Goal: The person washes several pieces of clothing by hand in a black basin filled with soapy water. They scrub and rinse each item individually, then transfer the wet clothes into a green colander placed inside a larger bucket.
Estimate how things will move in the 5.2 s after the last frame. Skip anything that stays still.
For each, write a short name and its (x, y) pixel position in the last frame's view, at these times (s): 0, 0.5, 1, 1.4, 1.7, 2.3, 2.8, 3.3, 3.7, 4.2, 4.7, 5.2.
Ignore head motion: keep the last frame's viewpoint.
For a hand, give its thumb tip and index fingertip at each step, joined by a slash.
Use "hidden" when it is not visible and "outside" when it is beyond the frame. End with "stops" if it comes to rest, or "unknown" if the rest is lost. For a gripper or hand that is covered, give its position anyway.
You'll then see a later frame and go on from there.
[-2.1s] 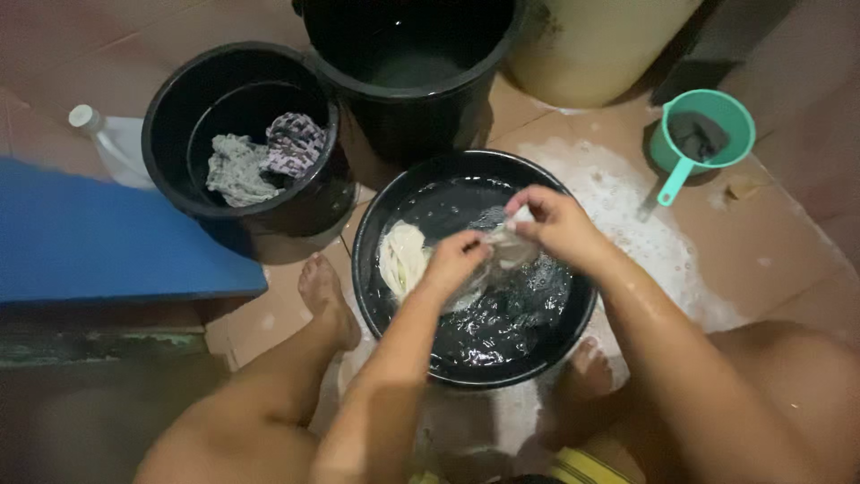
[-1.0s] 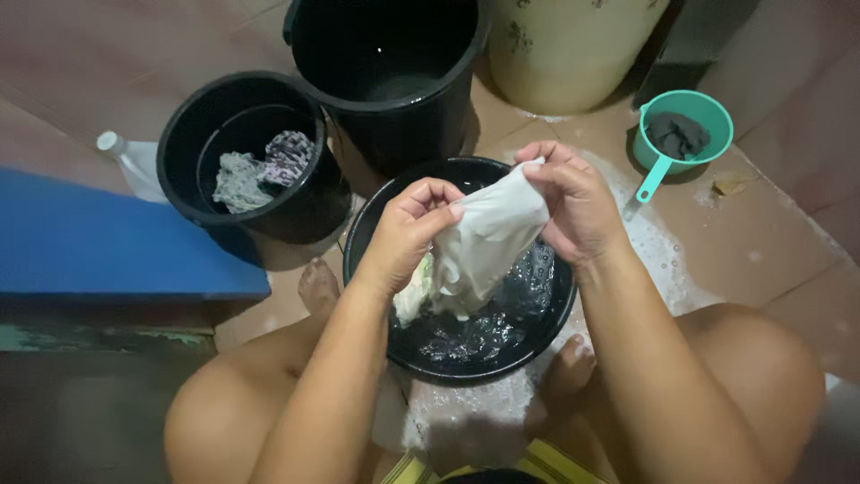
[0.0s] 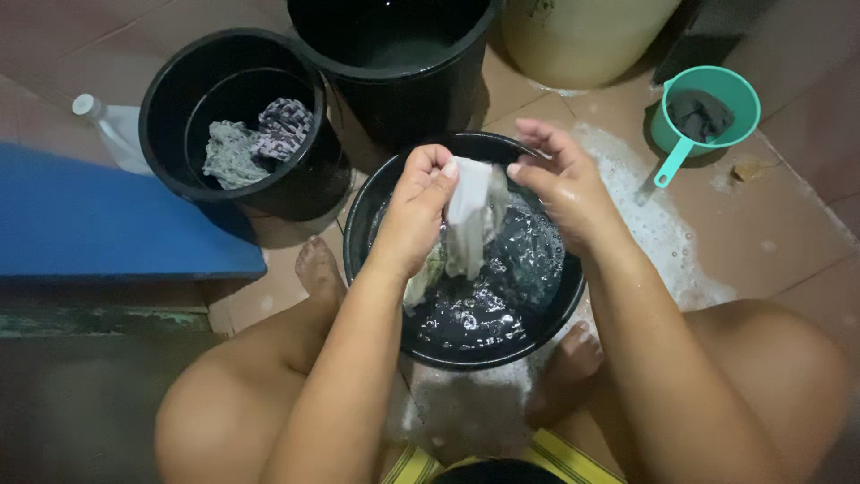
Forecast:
white cloth: (470, 212) (442, 183) (461, 219) (475, 205) (455, 188) (464, 230) (472, 252) (478, 278) stops
cream cloth: (415, 286) (415, 286) (415, 286) (415, 286) (415, 286) (415, 286) (386, 234) (416, 243) (461, 285) (423, 297) (475, 244) (428, 232)
left hand: (450, 168)/(454, 165) (404, 145)/(409, 138) (431, 192)/(411, 192) (451, 184)/(480, 200) (428, 163)/(449, 172) (427, 287)/(421, 282) (449, 317)/(447, 313) (424, 250)/(431, 234) (436, 218)/(439, 222) (442, 211)/(444, 186) (469, 245)/(477, 238) (451, 196)/(451, 169)
right hand: (521, 172)/(524, 136) (454, 243)/(445, 237) (495, 192)/(494, 118) (509, 186)/(513, 114) (509, 191)/(517, 122) (482, 272)/(489, 263) (466, 316)/(471, 316) (468, 230)/(469, 227) (499, 200)/(512, 187) (471, 231)/(471, 234) (514, 167)/(508, 172) (484, 208)/(480, 237)

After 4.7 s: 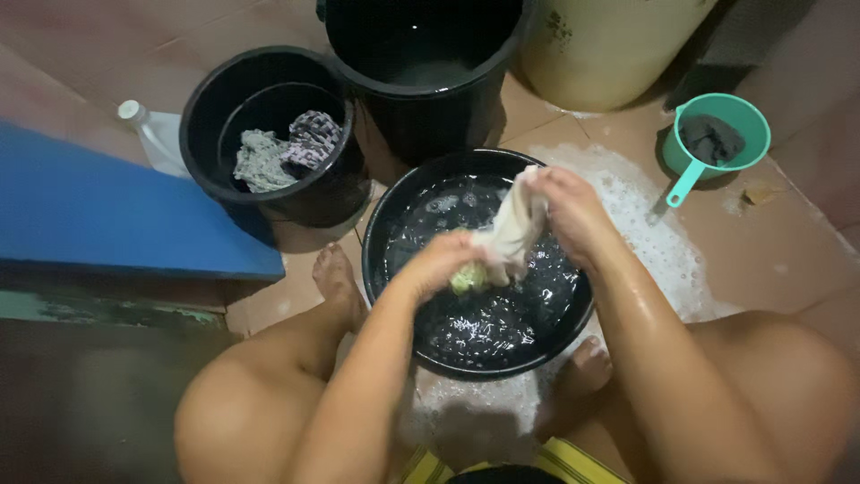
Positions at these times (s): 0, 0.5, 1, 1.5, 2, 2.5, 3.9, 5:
cream cloth: (513, 226) (471, 216) (474, 234) (487, 230) (498, 229) (487, 247) (515, 222) (530, 245)
left hand: (486, 250)/(493, 244) (472, 202)/(473, 177) (475, 204)/(478, 190) (480, 230)/(477, 218) (487, 232)/(475, 220) (479, 295)/(482, 269) (505, 221)/(495, 183) (564, 273)/(571, 270)
right hand: (533, 177)/(526, 182) (501, 216)/(495, 245) (498, 214)/(480, 218) (514, 196)/(507, 204) (509, 215)/(510, 210) (515, 278)/(515, 266) (569, 192)/(549, 190) (476, 218)/(480, 235)

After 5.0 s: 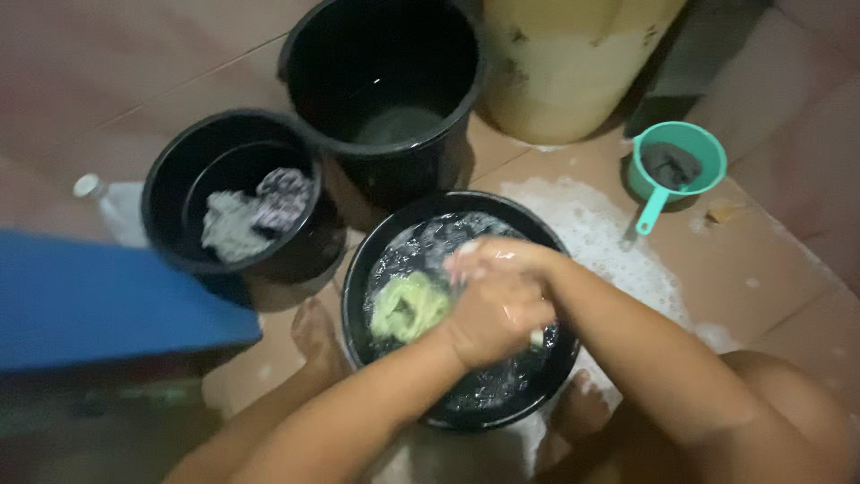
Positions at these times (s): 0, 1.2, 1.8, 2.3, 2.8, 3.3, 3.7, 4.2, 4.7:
cream cloth: (500, 289) (666, 159) stops
yellow-green cloth: (407, 307) (395, 311) (403, 318) (450, 282) (466, 277) (444, 304) (458, 307) (457, 328) (459, 315)
left hand: (533, 321)/(539, 319) (440, 310)/(431, 312) (468, 291)/(470, 294) (438, 248)/(459, 246) (448, 289)/(462, 287) (448, 294)/(442, 252) (460, 297)/(475, 288) (459, 316)/(460, 300) (445, 310)/(432, 287)
right hand: (445, 266)/(451, 282) (540, 234)/(533, 236) (480, 279)/(470, 290) (486, 269)/(447, 273) (481, 238)/(462, 229) (463, 291)/(455, 292) (465, 261)/(455, 261) (468, 280)/(477, 283) (469, 335)/(477, 282)

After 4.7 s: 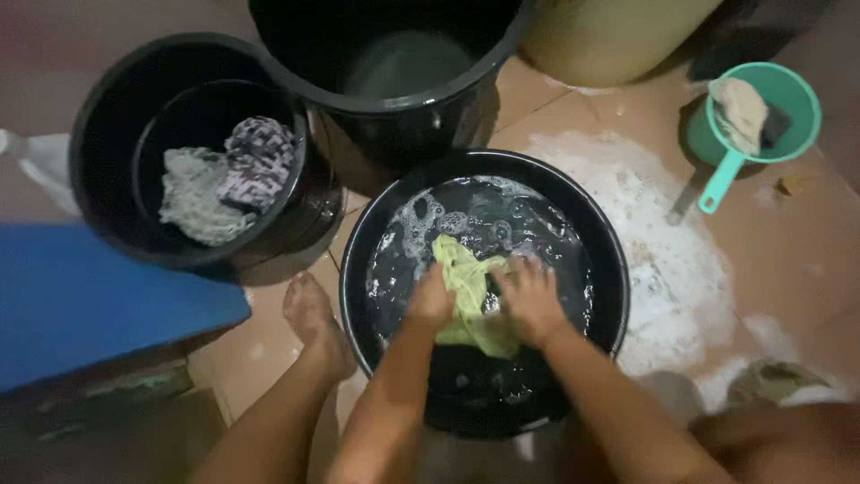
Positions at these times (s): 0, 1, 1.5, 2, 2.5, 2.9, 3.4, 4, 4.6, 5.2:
yellow-green cloth: (470, 296) (532, 228) (496, 231) (482, 247) (496, 218) (513, 227) (759, 137) (754, 92) stops
left hand: (454, 288)/(441, 262) (562, 239)/(548, 220) (460, 293)/(443, 246) (475, 272)/(487, 236) (516, 251)/(503, 241) (551, 243)/(520, 220) (546, 246)/(540, 224) (492, 263)/(480, 244) (370, 282)/(352, 259) (270, 191)/(247, 160)
right hand: (484, 322)/(493, 262) (494, 302)/(495, 261) (529, 265)/(506, 241) (521, 326)/(492, 247) (470, 270)/(471, 255) (504, 267)/(500, 258) (739, 137)/(725, 143) (537, 232)/(521, 224) (434, 294)/(471, 241) (350, 204)/(383, 164)

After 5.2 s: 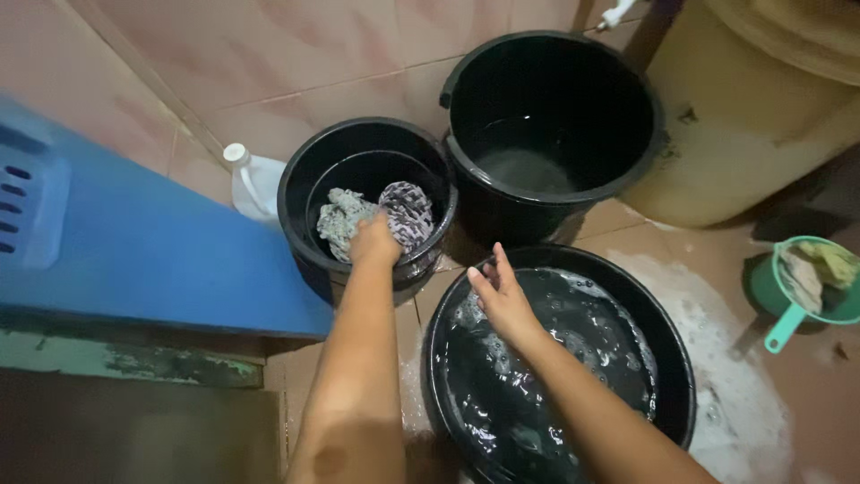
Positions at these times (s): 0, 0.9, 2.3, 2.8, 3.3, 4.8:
purple and black patterned cloth: (406, 215) (514, 121) (534, 319) (543, 323) stops
gray speckled cloth: (343, 222) (343, 222) (343, 222) (382, 244) (388, 233) (584, 336)
left hand: (396, 245)/(385, 216) (494, 104)/(470, 63) (500, 284)/(511, 276) (362, 245)/(345, 236) (372, 217)/(353, 205) (578, 302)/(588, 276)
right hand: (473, 274)/(500, 248) (464, 243)/(571, 168) (538, 356)/(564, 311) (420, 313)/(436, 254) (448, 312)/(468, 259) (586, 357)/(625, 318)

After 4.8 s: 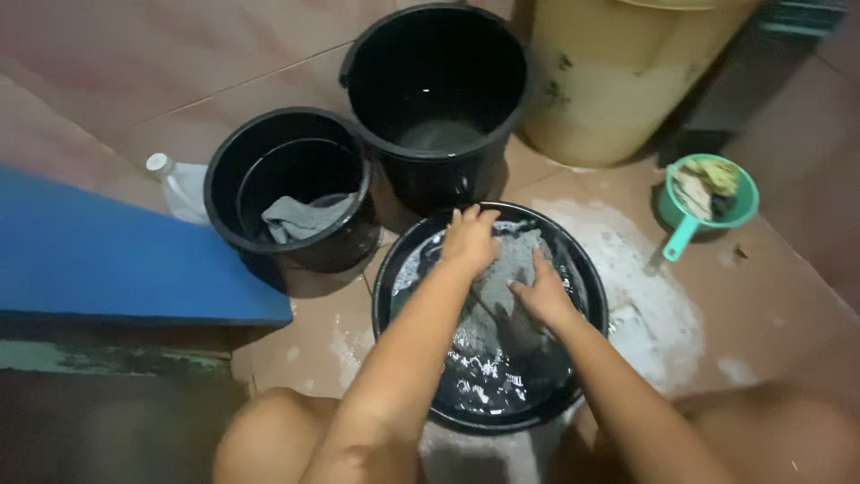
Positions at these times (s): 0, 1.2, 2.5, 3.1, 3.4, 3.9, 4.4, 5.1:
gray speckled cloth: (511, 269) (543, 287) stops
plain gray cloth: (306, 216) (337, 235) (492, 264) (447, 290) (454, 262) stops
brown cloth: hidden hidden (324, 227) (324, 227) (324, 227) (346, 231) (347, 237) (258, 92)
left hand: (491, 235)/(495, 211) (293, 219)/(290, 222) (478, 236)/(478, 231) (374, 207)/(379, 207) (306, 211)/(306, 214) (336, 225)/(342, 214) (360, 232)/(360, 231) (218, 77)/(219, 69)
right hand: (510, 284)/(540, 244) (331, 247)/(338, 197) (465, 292)/(523, 248) (441, 282)/(464, 229) (372, 252)/(380, 194) (349, 235)/(349, 185) (357, 241)/(359, 194) (372, 226)/(409, 149)

